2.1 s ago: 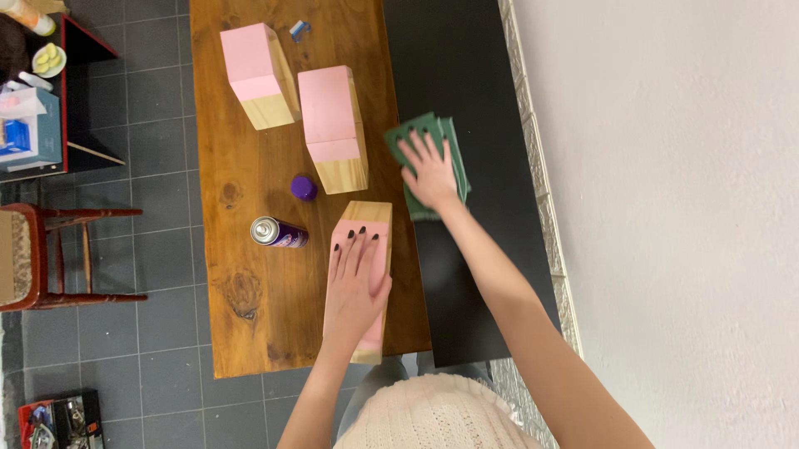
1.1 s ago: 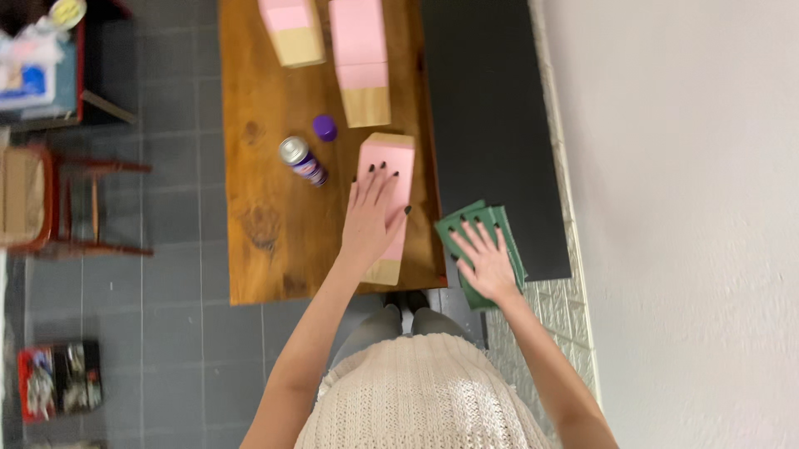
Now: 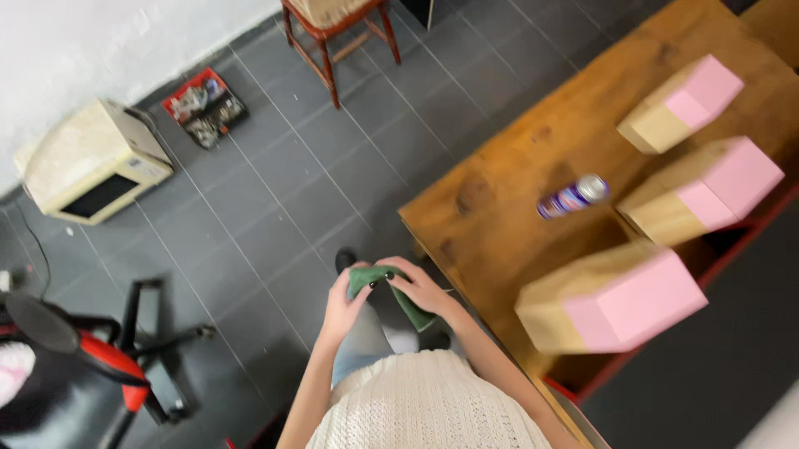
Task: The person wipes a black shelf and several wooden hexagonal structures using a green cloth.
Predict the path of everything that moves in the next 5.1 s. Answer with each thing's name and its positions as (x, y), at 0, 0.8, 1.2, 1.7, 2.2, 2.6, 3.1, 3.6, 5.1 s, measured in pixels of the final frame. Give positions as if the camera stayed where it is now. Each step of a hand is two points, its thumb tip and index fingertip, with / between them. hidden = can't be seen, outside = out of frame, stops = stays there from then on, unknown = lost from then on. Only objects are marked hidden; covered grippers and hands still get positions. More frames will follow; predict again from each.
green cloth: (390, 287) (319, 86) outside outside outside outside outside outside outside
left hand: (374, 286)/(367, 265) (286, 75)/(287, 70) outside outside outside outside outside outside outside
right hand: (392, 272)/(377, 258) (354, 97)/(358, 79) (412, 1)/outside outside outside outside outside outside outside

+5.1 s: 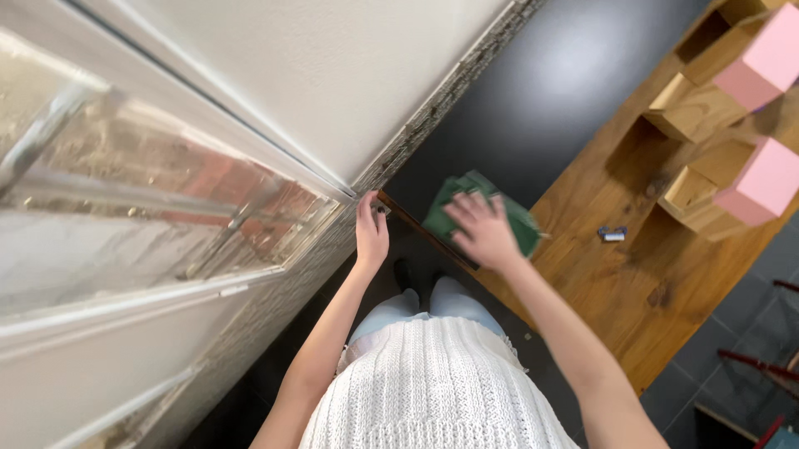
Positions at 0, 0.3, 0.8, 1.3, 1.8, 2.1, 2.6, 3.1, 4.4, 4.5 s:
green cloth: (481, 218) (508, 153) (498, 202) (453, 164) (544, 135) (479, 167) (575, 108) (507, 165) (581, 54) (552, 69)
left hand: (378, 215)/(377, 193) (387, 192)/(387, 175) (385, 186)/(389, 173) (382, 183)/(390, 170) (401, 170)/(406, 161) (401, 159)/(410, 156) (399, 160)/(410, 160) (400, 157)/(410, 156) stops
right hand: (448, 235)/(440, 206) (481, 147)/(489, 119) (465, 226)/(452, 198) (431, 176)/(427, 146) (510, 136)/(513, 107) (457, 177)/(452, 149) (541, 102)/(549, 75) (476, 179)/(469, 151) (554, 49)/(568, 21) (526, 73)/(530, 43)

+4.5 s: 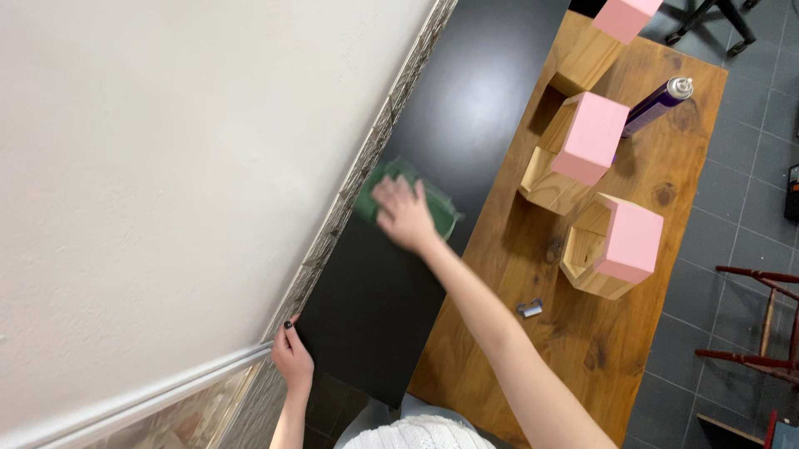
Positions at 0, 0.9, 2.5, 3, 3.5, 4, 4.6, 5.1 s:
green cloth: (406, 203) (411, 219) (496, 114) (423, 192) (474, 110) (396, 241) (352, 297) (419, 303)
right hand: (383, 212)/(379, 186) (394, 231)/(383, 205) (468, 107)/(475, 87) (401, 205)/(389, 177) (436, 107)/(452, 83) (369, 263)/(362, 228) (324, 319)/(321, 283) (382, 323)/(377, 289)

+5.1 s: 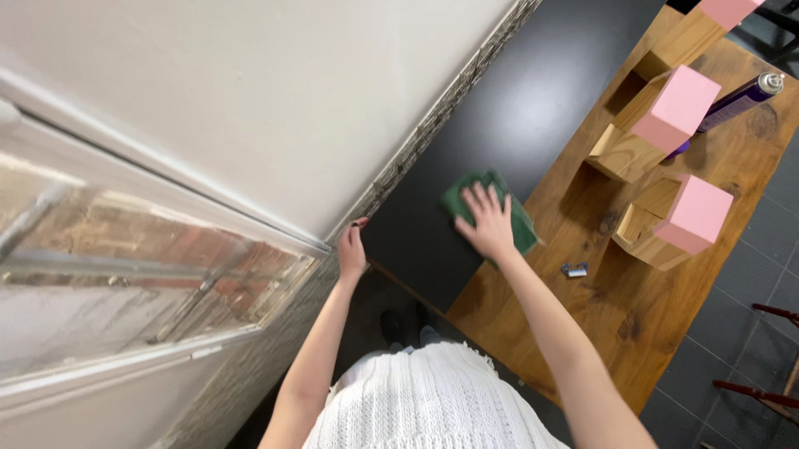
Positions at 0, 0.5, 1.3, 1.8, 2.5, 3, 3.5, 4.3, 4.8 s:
green cloth: (489, 213) (431, 262) (439, 277) (437, 192) (457, 230) (434, 269) (461, 216) (471, 231) (431, 201)
left hand: (355, 223)/(365, 219) (349, 232)/(359, 227) (329, 236)/(355, 228) (341, 236)/(357, 230) (348, 232)/(360, 228) (354, 224)/(366, 222) (355, 222)/(367, 221) (356, 224)/(367, 221) (345, 223)/(366, 220)
right hand: (450, 227)/(453, 194) (404, 289)/(395, 256) (409, 307)/(395, 275) (406, 216)/(398, 187) (426, 253)/(418, 224) (408, 288)/(399, 256) (429, 226)/(437, 196) (439, 238)/(446, 209) (395, 222)/(392, 193)

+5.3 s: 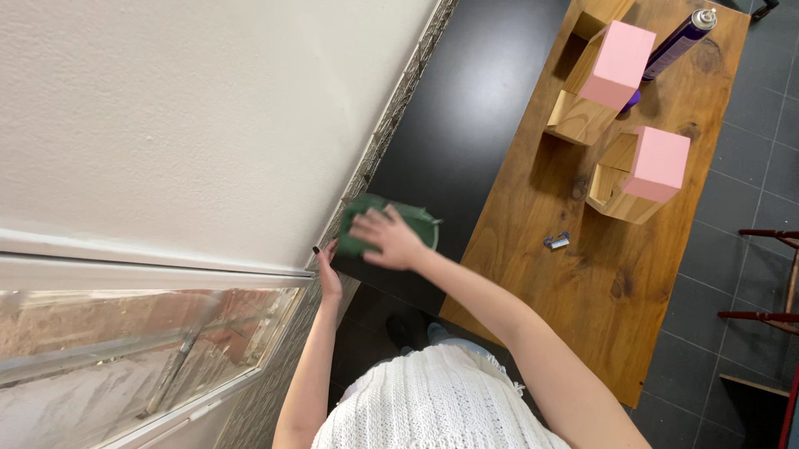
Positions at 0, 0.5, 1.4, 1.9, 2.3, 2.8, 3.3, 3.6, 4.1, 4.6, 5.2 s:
green cloth: (388, 231) (390, 264) (413, 257) (477, 187) (422, 262) (484, 158) (435, 237) (459, 173) (443, 222) (500, 132) (489, 137)
left hand: (315, 246)/(338, 235) (313, 247)/(340, 234) (338, 241)/(342, 231) (343, 236)/(347, 230) (342, 231)/(346, 226) (341, 230)/(348, 226) (342, 229)/(349, 225) stops
right hand: (362, 257)/(346, 231) (362, 290)/(347, 261) (389, 277)/(381, 245) (441, 195)/(447, 167) (400, 284)/(386, 255) (451, 156)/(464, 132) (409, 265)/(395, 234) (423, 179)/(431, 151) (413, 247)/(404, 216) (470, 129)/(484, 105) (451, 149)/(453, 122)

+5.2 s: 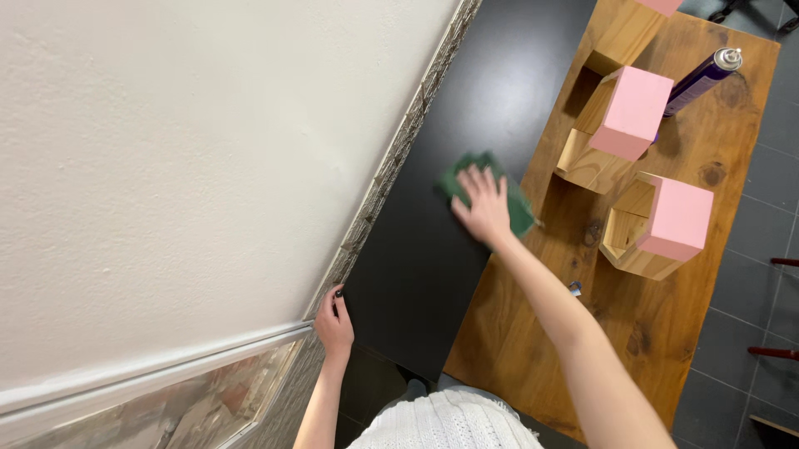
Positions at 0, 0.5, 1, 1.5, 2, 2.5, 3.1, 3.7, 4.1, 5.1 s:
green cloth: (487, 197) (390, 294) (462, 197) (411, 303) (477, 210) (504, 154) (446, 227) (525, 133) (533, 107) (421, 196)
right hand: (446, 209)/(448, 180) (374, 317)/(355, 289) (427, 196)/(439, 169) (383, 330)/(371, 297) (444, 215)/(453, 187) (466, 154)/(477, 127) (418, 256)/(407, 226) (494, 127)/(511, 104) (502, 96)/(522, 74) (394, 211)/(394, 179)

